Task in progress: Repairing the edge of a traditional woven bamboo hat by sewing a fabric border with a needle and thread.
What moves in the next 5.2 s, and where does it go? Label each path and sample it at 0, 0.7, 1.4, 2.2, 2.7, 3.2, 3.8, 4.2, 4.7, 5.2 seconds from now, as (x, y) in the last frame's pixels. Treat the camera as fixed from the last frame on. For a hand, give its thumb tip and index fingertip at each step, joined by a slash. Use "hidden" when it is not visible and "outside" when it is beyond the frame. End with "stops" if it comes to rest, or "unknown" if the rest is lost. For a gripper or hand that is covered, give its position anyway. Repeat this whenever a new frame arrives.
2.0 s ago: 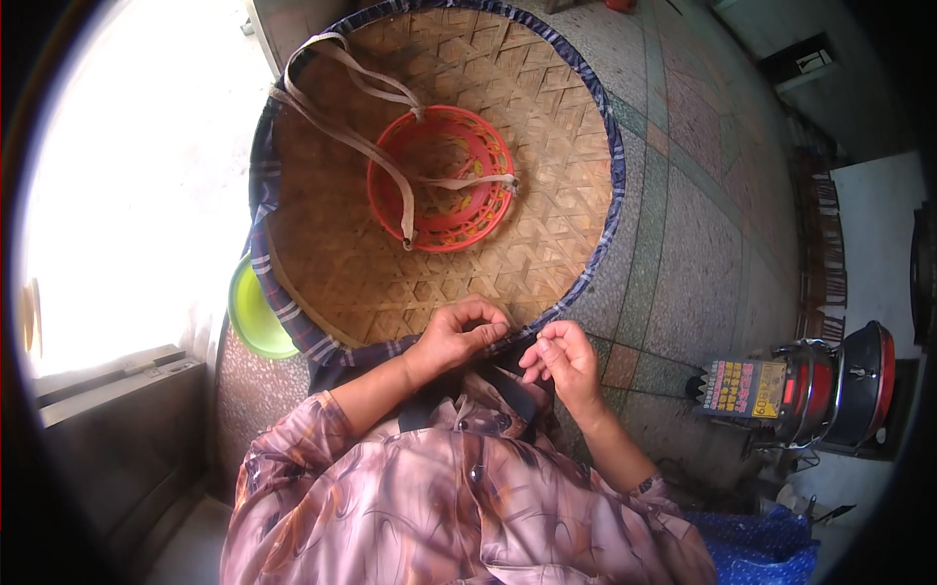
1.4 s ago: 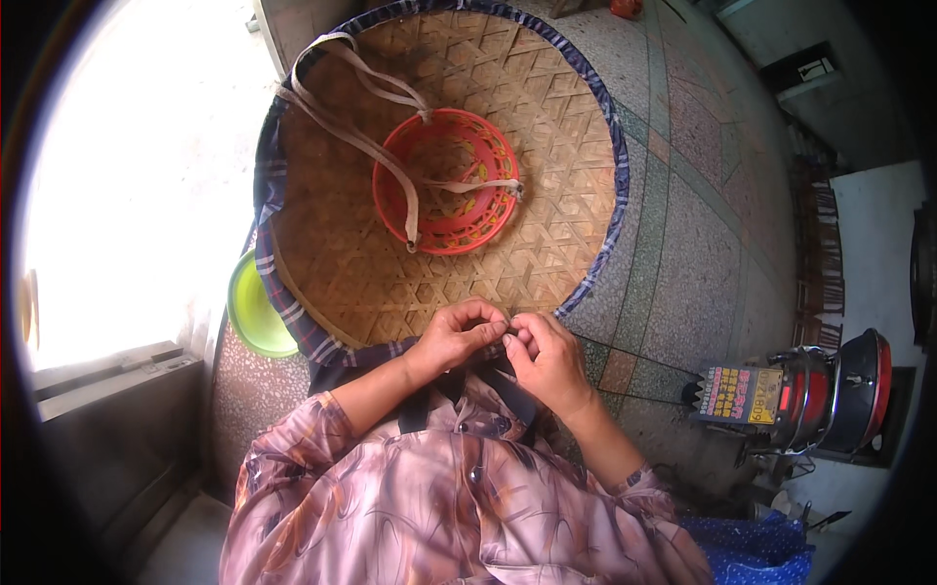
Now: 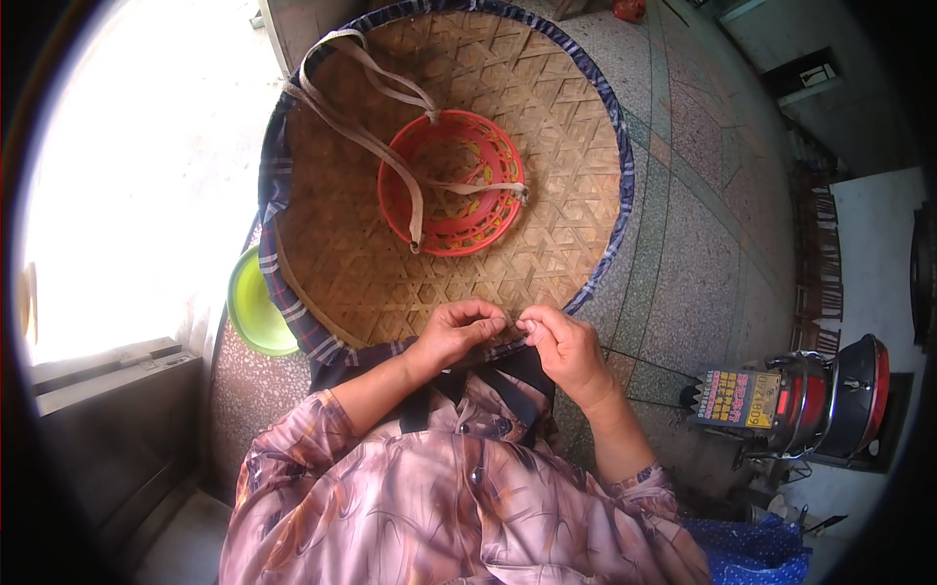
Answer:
sewing needle with dark thread: (514, 326) (509, 325) (518, 325) hidden hidden (533, 340) (623, 310) (644, 323) (678, 304) hidden
left hand: (498, 325)/(502, 321) (498, 327)/(503, 325) (500, 331)/(501, 332) (492, 325)/(494, 327) (491, 323)/(493, 328) (497, 332)/(499, 334) (488, 333)/(496, 324) (474, 353)/(480, 342) (456, 373)/(465, 361) (441, 376)/(451, 362)
right hand: (532, 326)/(526, 315) (522, 330)/(514, 316) (536, 308)/(532, 298) (855, 384)/(867, 374) (527, 341)/(529, 324) (537, 343)/(537, 344) (617, 332)/(619, 333) (644, 324)/(646, 327) (648, 326)/(651, 314) (489, 368)/(481, 354)

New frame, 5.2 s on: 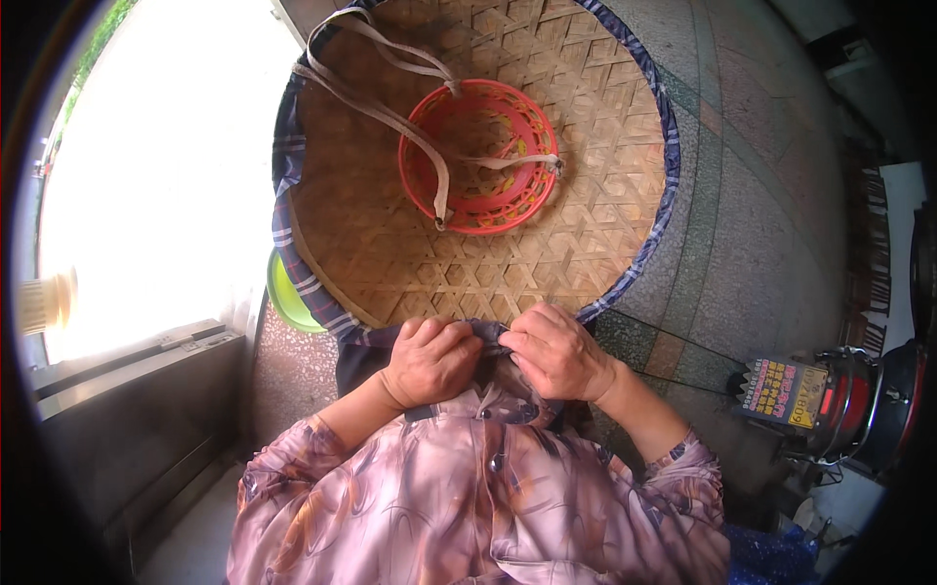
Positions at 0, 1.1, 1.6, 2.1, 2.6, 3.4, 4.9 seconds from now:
left hand: (470, 358)/(479, 345) (473, 354)/(477, 346) (479, 346)/(476, 343) (477, 344)/(474, 338) (480, 346)/(482, 336) (492, 341)/(491, 335) (507, 343)/(508, 333)
right hand: (519, 352)/(510, 337) (511, 347)/(510, 346) (505, 340)/(510, 335) (517, 343)/(513, 329) (512, 341)/(516, 338) (513, 335)/(513, 330) (531, 332)/(532, 330)

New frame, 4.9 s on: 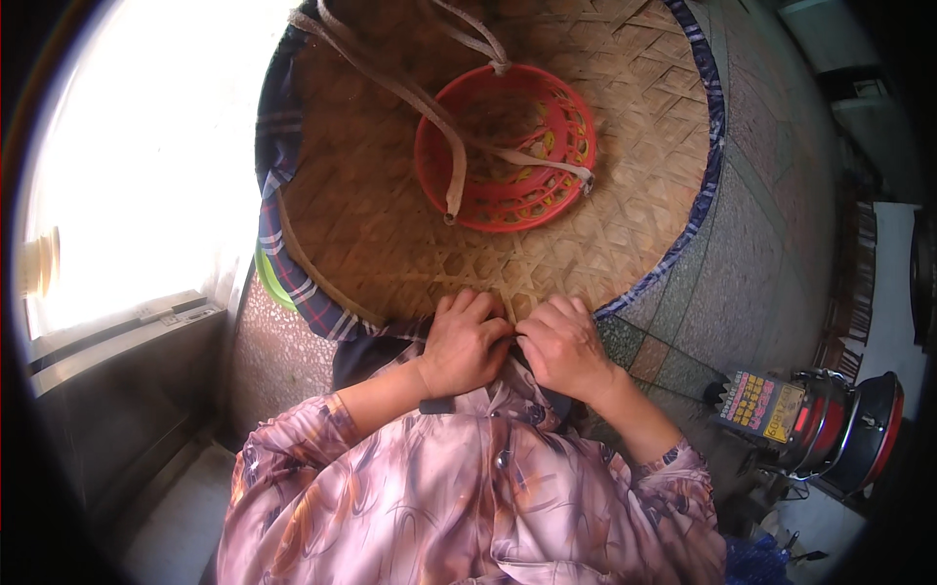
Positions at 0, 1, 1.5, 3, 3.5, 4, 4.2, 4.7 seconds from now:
right hand: (530, 336)/(532, 334) (541, 352)/(540, 347) (536, 354)/(535, 354) (527, 352)/(528, 347) (530, 352)/(529, 348) (530, 352)/(530, 347) (532, 357)/(532, 350) (533, 363)/(535, 354)

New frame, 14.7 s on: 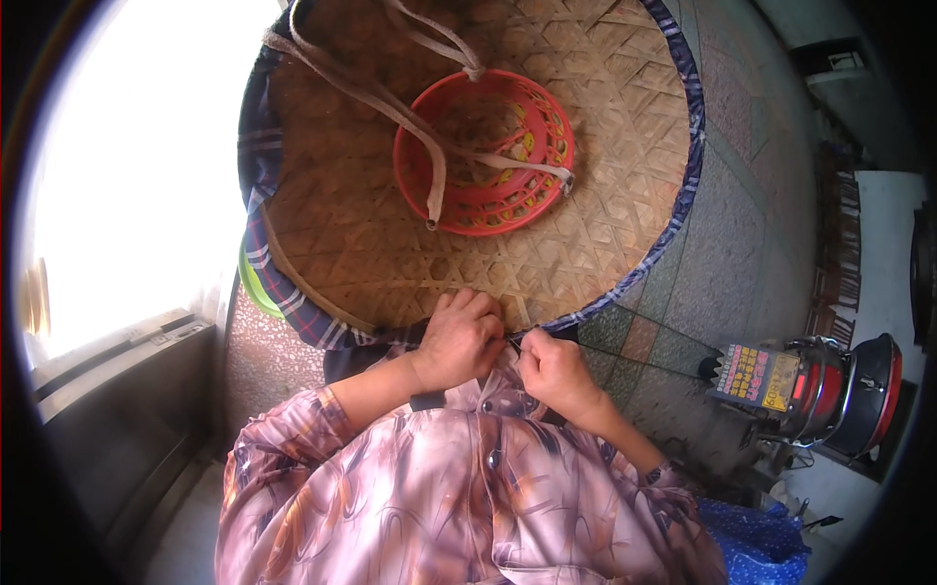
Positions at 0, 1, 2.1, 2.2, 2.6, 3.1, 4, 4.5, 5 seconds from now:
woven bamboo hat with plaid fabric border: (474, 155) (478, 97) (463, 99) (463, 99) (468, 100) (472, 100) (477, 101) (478, 100) hidden
sewing needle with dark thread: (517, 342) (487, 299) (487, 324) (488, 324) (488, 321) (484, 313) (480, 298) stops
left hand: (497, 347)/(497, 338) (461, 309)/(458, 306) stops
right hand: (526, 349)/(529, 349) (495, 289)/(495, 287) (493, 333)/(496, 329) (494, 333)/(496, 328) (494, 329)/(496, 327) (492, 325)/(493, 320) (493, 312)/(493, 309) stops

